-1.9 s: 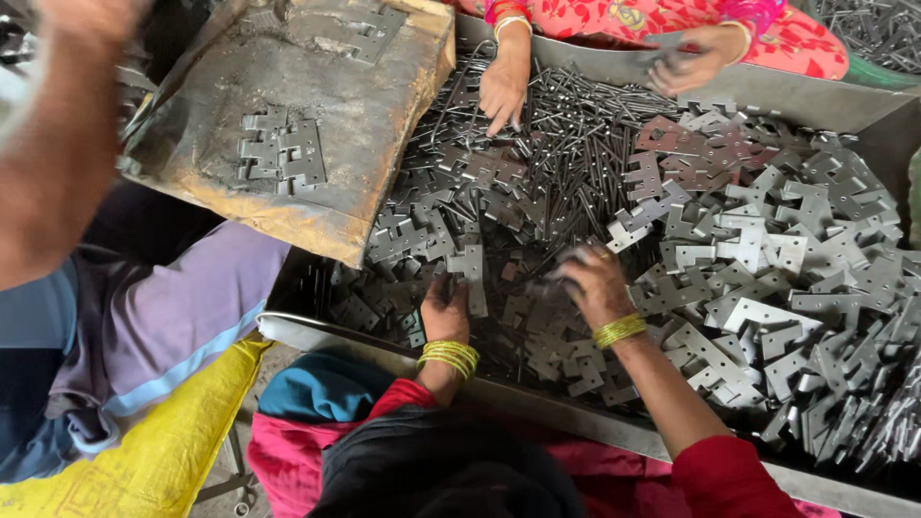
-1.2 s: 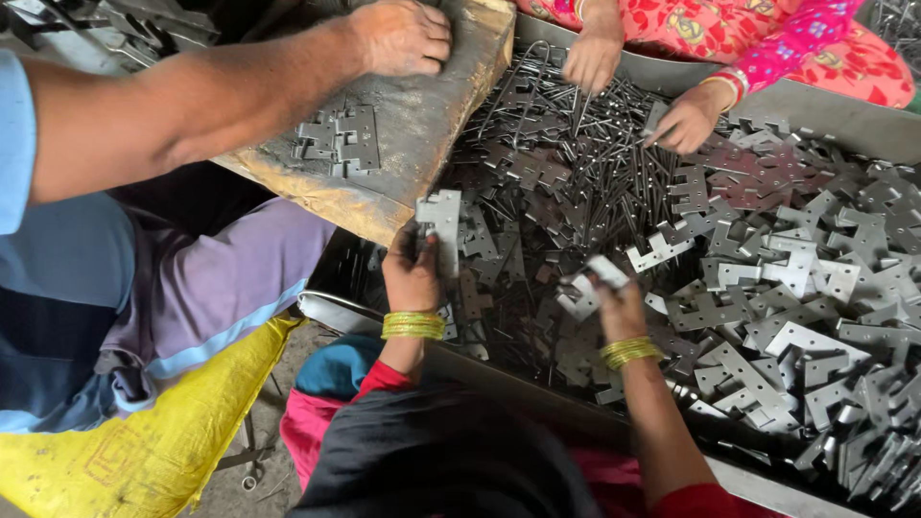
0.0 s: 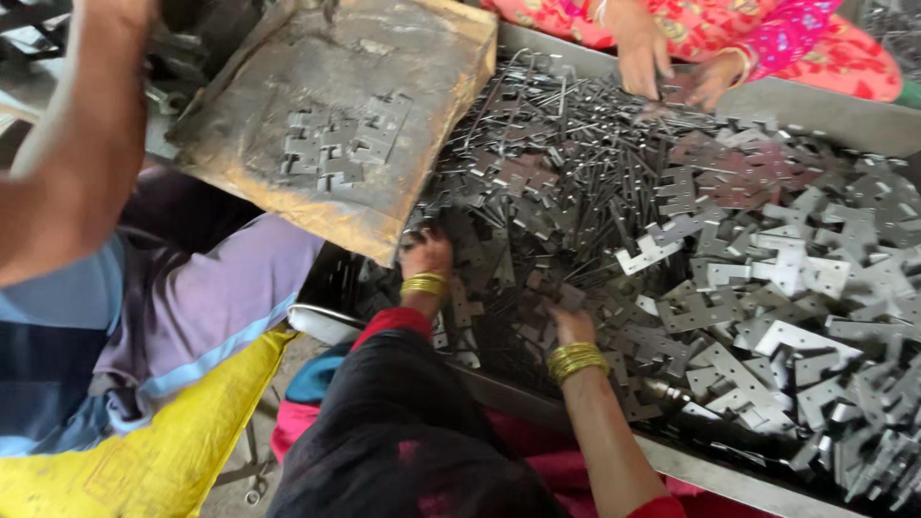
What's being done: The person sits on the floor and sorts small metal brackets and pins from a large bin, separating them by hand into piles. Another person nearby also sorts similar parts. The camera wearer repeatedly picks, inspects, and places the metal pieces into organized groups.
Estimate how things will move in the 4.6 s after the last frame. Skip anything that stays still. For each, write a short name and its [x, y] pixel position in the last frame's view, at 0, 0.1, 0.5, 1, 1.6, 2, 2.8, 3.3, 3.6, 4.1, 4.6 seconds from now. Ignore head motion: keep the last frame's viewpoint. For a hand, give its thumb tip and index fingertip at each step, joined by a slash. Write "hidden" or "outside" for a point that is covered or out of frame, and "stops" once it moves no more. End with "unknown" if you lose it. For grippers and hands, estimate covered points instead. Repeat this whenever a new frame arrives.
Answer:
steel hinge with holes: [558, 295] [552, 287] [584, 289] [569, 313] [558, 315] [547, 302] [567, 326] [550, 303] [480, 276] [467, 277] [471, 277]
left hand: [443, 247]/[440, 232] [440, 243]/[438, 234] [488, 257]/[498, 245] [479, 260]/[467, 247] [533, 307]/[517, 300] [531, 313]/[518, 287] [537, 330]/[557, 317] [540, 294]/[524, 264] [477, 292]/[471, 273] [464, 288]/[454, 273] [469, 290]/[459, 276]
right hand: [544, 297]/[544, 306] [538, 294]/[548, 295] [573, 293]/[594, 295] [569, 296]/[575, 295] [611, 299]/[575, 309] [564, 295]/[560, 292] [585, 297]/[557, 303] [561, 296]/[543, 292] [646, 303]/[655, 299] [684, 318]/[685, 301] [581, 267]/[580, 267]

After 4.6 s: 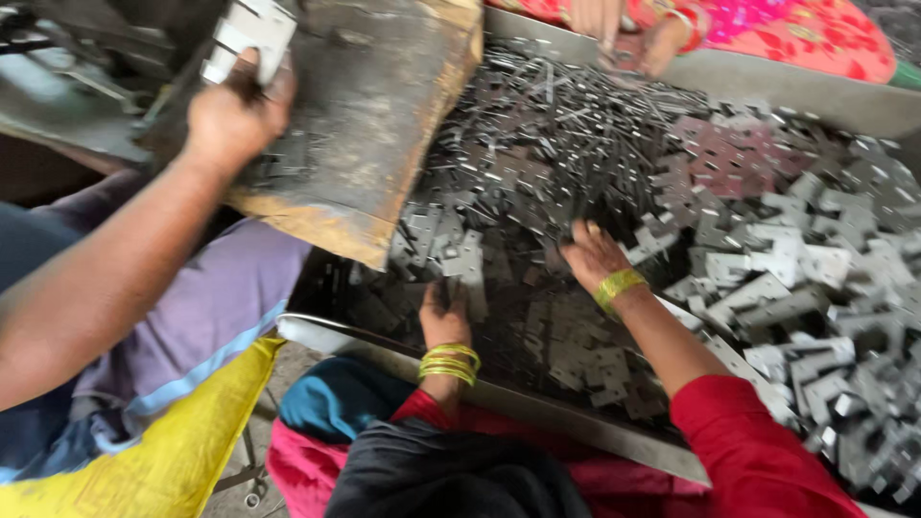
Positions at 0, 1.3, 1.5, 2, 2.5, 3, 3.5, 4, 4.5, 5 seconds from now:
steel hinge with holes: [463, 273] [327, 123] hidden hidden hidden hidden hidden hidden hidden hidden
steel hinge with holes: hidden [561, 318] [555, 310] [503, 284] [503, 282] [408, 159] [349, 140] [349, 140] hidden hidden
steel hinge with holes: hidden hidden hidden hidden hidden hidden [605, 253] [556, 285] [507, 295] [498, 278]
left hand: [461, 286]/[450, 272] [503, 253]/[494, 238] [538, 303]/[514, 287] [496, 300]/[486, 282] [497, 294]/[485, 275] [406, 187]/[396, 165] [468, 268]/[465, 266] [547, 333]/[539, 321] [506, 307]/[490, 285] [496, 288]/[490, 272]
right hand: [574, 258]/[573, 258] [582, 278]/[545, 280] [567, 282]/[549, 291] [617, 244]/[623, 258] [719, 254]/[673, 258] [549, 260]/[545, 259] [593, 259]/[588, 252] [574, 280]/[548, 285] [549, 268]/[572, 285] [570, 257]/[581, 235]

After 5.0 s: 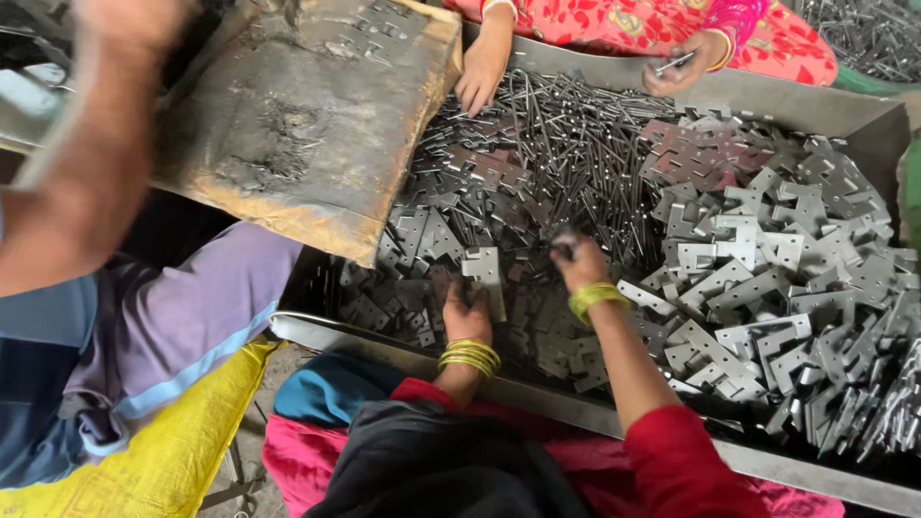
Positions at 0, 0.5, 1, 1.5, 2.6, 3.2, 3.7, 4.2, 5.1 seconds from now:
steel hinge with holes: [484, 276] [423, 186] [354, 127] [345, 149] stops
steel hinge with holes: hidden hidden [593, 270] [571, 286] [504, 284] [446, 219] [279, 105] [279, 137] [279, 137]
steel hinge with holes: hidden hidden hidden hidden hidden hidden [589, 266] [550, 241] [512, 280]
left hand: [482, 288]/[475, 273] [421, 220]/[406, 198] [387, 166]/[370, 142] [475, 260]/[459, 241] [506, 298]/[499, 286] [446, 239]/[436, 223] [285, 127]/[260, 120] [431, 215]/[430, 211] [501, 303]/[490, 285]
right hand: [552, 258]/[562, 236] [564, 286]/[563, 284] [572, 282]/[584, 268] [546, 282]/[551, 292] [634, 287]/[637, 292] [578, 314]/[556, 297] [569, 270]/[572, 255] [564, 245]/[557, 244] [515, 278]/[509, 282]

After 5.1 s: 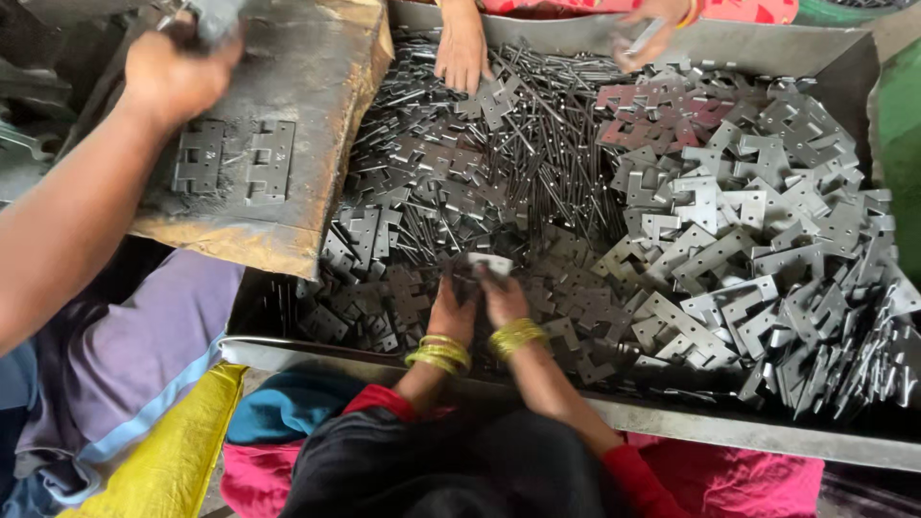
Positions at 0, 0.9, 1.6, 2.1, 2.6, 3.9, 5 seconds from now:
steel hinge with holes: [484, 266] [411, 261] [416, 261] [260, 69] [259, 93] stops
steel hinge with holes: hidden hidden hidden hidden [529, 292] [510, 289] [414, 276]
left hand: [473, 292]/[460, 274] [417, 264]/[404, 251] [425, 268]/[407, 254] [276, 90]/[251, 74] [390, 213]/[389, 222] [506, 266]/[492, 229] [418, 271]/[407, 265]
right hand: [486, 264]/[482, 268] [543, 278]/[530, 274] [512, 240]/[531, 235] [515, 238]/[526, 230] [525, 280]/[519, 276] [525, 266]/[501, 268] [535, 199]/[532, 196]

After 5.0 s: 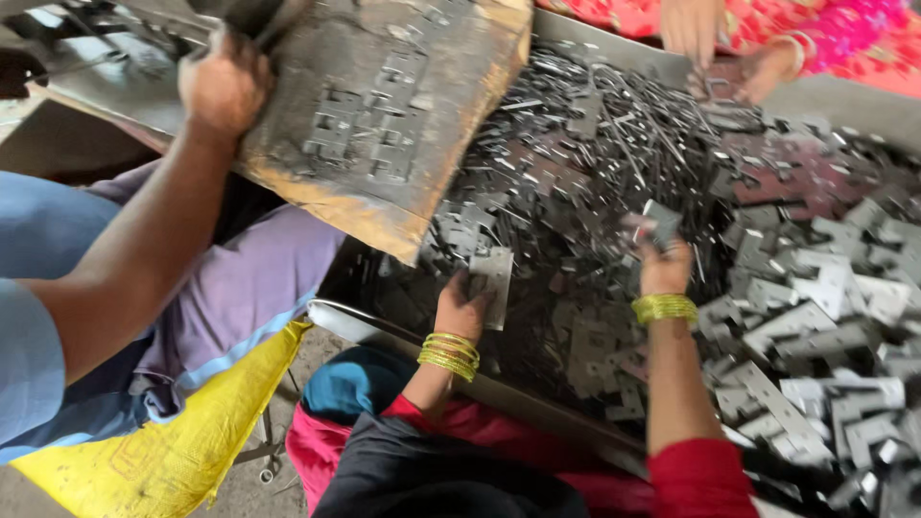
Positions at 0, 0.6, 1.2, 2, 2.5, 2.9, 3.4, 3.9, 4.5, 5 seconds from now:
steel hinge with holes: [491, 283] [311, 43] [335, 67] stops
steel hinge with holes: hidden hidden [610, 325] [585, 331] [572, 337] [543, 326] [494, 291] [485, 285] [375, 113] [371, 144]
steel hinge with holes: hidden hidden hidden hidden hidden hidden hidden hidden [635, 322] [579, 321]
left hand: [492, 279]/[481, 269] [335, 45]/outside [474, 253]/[469, 242] [477, 266]/[470, 244] [526, 291]/[519, 277] [527, 316]/[526, 290] [484, 293]/[481, 275] [480, 289]/[474, 269] [390, 119]/[359, 112] [454, 275]/[447, 270]
right hand: [629, 234]/[625, 230] [625, 308]/[629, 282] [592, 321]/[588, 319] [563, 332]/[571, 336] [580, 309]/[567, 315] [547, 310]/[549, 293] [657, 388]/[633, 340] [578, 290]/[593, 287] [639, 309]/[627, 306] [567, 317]/[579, 322]

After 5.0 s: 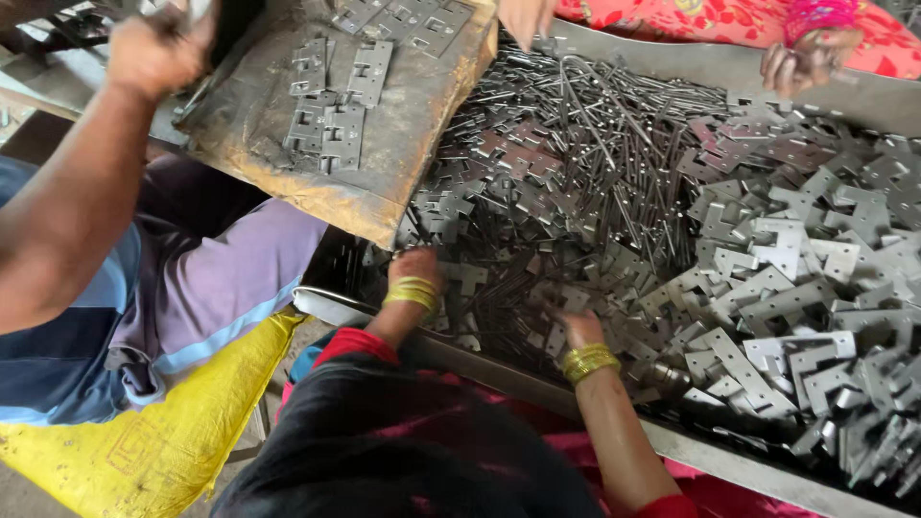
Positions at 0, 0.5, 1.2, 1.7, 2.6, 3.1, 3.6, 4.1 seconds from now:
steel hinge with holes: [561, 305] [555, 284] [493, 290] [427, 134] [373, 128] stops
notched steel hinge leaf: hidden hidden hidden hidden [573, 267] [627, 339] [638, 325] [608, 316]
left hand: [439, 266]/[432, 261] [547, 288]/[547, 255] [494, 292]/[487, 270] [427, 152]/[410, 132] [479, 290]/[483, 284] [546, 313]/[541, 315] [470, 216]/[463, 202] [511, 261]/[510, 266]
right hand: [550, 303]/[564, 307] [568, 286]/[542, 288] [619, 335]/[619, 323] [665, 344]/[672, 330] [560, 275]/[569, 271] [646, 322]/[641, 323] [639, 325]/[645, 323] [603, 317]/[599, 316]

